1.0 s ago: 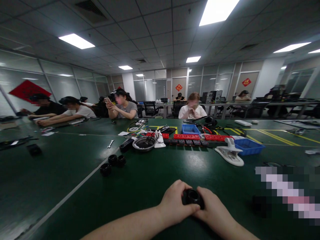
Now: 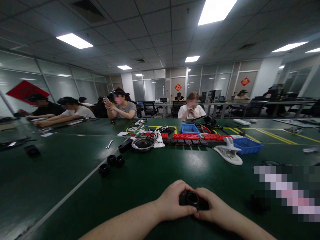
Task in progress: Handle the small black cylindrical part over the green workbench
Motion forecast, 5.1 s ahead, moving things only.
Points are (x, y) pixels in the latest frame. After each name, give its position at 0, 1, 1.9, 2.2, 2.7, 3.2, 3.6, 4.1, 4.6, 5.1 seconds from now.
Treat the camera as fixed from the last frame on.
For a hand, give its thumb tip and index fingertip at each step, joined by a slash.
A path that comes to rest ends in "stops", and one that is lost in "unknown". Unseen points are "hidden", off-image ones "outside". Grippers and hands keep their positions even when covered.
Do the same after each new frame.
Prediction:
left hand: (196, 214)/(195, 194) (198, 216)/(191, 195) (197, 218)/(193, 197) (197, 218)/(194, 197) (198, 219)/(193, 197) (196, 210)/(190, 192) (196, 215)/(192, 195) (198, 217)/(193, 187) (198, 216)/(193, 193) (196, 211)/(192, 191)
right hand: (196, 215)/(191, 202) (196, 215)/(193, 202) (199, 221)/(193, 205) (200, 223)/(193, 205) (200, 222)/(194, 206) (191, 210)/(193, 200) (196, 217)/(191, 202) (195, 215)/(190, 202) (195, 216)/(191, 201) (194, 213)/(187, 194)

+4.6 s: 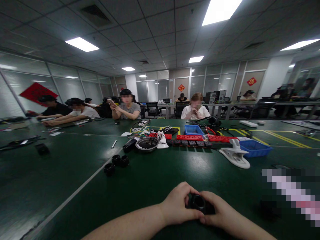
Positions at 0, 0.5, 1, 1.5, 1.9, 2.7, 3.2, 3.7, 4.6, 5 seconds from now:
right hand: (201, 220)/(196, 205) (200, 216)/(193, 197) (206, 222)/(197, 206) (202, 220)/(201, 207) (200, 217)/(194, 199) (204, 221)/(198, 207) (199, 212)/(199, 205) (207, 227)/(198, 208) (198, 215)/(199, 205) (203, 221)/(196, 204)

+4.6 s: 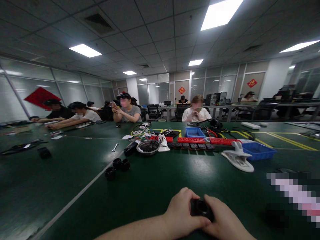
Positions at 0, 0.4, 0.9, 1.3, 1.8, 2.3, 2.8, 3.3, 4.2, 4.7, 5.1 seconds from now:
left hand: (209, 227)/(198, 203) (207, 228)/(202, 202) (207, 230)/(203, 205) (210, 232)/(201, 205) (206, 225)/(200, 202) (205, 226)/(205, 207) (208, 218)/(203, 207) (209, 222)/(206, 208) (204, 223)/(200, 206) (208, 231)/(204, 208) (207, 230)/(203, 209)
right hand: (201, 222)/(202, 210) (206, 228)/(199, 210) (213, 233)/(200, 213) (208, 233)/(200, 212) (203, 225)/(194, 201) (210, 234)/(200, 211) (201, 226)/(202, 208) (207, 234)/(201, 215) (201, 228)/(205, 212) outside/(199, 212) (211, 239)/(200, 215)

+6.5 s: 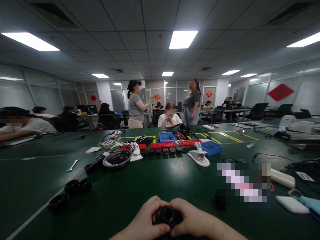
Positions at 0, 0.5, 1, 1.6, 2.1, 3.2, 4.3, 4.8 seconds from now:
left hand: (170, 232)/(172, 210) (171, 233)/(169, 213) (168, 230)/(167, 212) (172, 238)/(171, 202) (170, 234)/(170, 213) (169, 233)/(169, 215) stops
right hand: (174, 239)/(168, 217) outside/(170, 216) outside/(168, 214) outside/(164, 216) (174, 239)/(169, 221) outside/(169, 219) outside/(167, 219) outside/(168, 222)

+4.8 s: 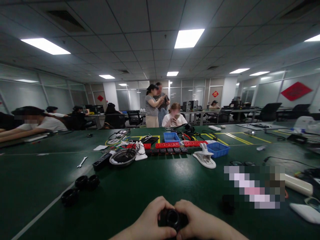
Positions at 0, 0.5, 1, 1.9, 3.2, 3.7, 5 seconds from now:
black threaded ring nut: (170, 219) (170, 218) (169, 215) (169, 214) (167, 214) (167, 213) (78, 210)
black flanged cylindrical fitting: (173, 218) (174, 216) (172, 212) (173, 211) (173, 209) (178, 197) (174, 213)
left hand: (176, 237)/(173, 215) (177, 236)/(171, 214) (175, 229)/(173, 210) (176, 222)/(174, 211) (173, 227)/(173, 213) (175, 228)/(171, 211) (94, 220)/(81, 232)
right hand: outside/(173, 222) outside/(175, 219) outside/(170, 213) (170, 234)/(176, 215) (170, 226)/(169, 206) (178, 205)/(173, 192) (174, 219)/(169, 198)

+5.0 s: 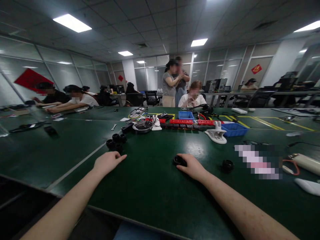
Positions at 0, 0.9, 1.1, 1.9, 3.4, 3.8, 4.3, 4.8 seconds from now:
black flanged cylindrical fitting: (179, 161) (177, 159) (179, 158) (125, 138) (118, 141) (118, 141) (118, 141) hidden
black cylindrical fitting with nut: (227, 165) (227, 165) (227, 165) (227, 165) (227, 165) (230, 168) (189, 155) (179, 155)
left hand: (127, 154)/(120, 159) (182, 166)/(182, 153) (183, 166)/(183, 158) (131, 141)/(129, 133) (160, 161)/(162, 155) (188, 177)/(189, 166) (183, 169)/(183, 156) (124, 134)/(116, 133)
right hand: (178, 166)/(177, 155) (191, 148)/(187, 144) (188, 152)/(189, 141) (184, 154)/(182, 155) (228, 131)/(240, 114) (225, 172)/(230, 163) (186, 159)/(187, 154) (177, 159)/(177, 153)

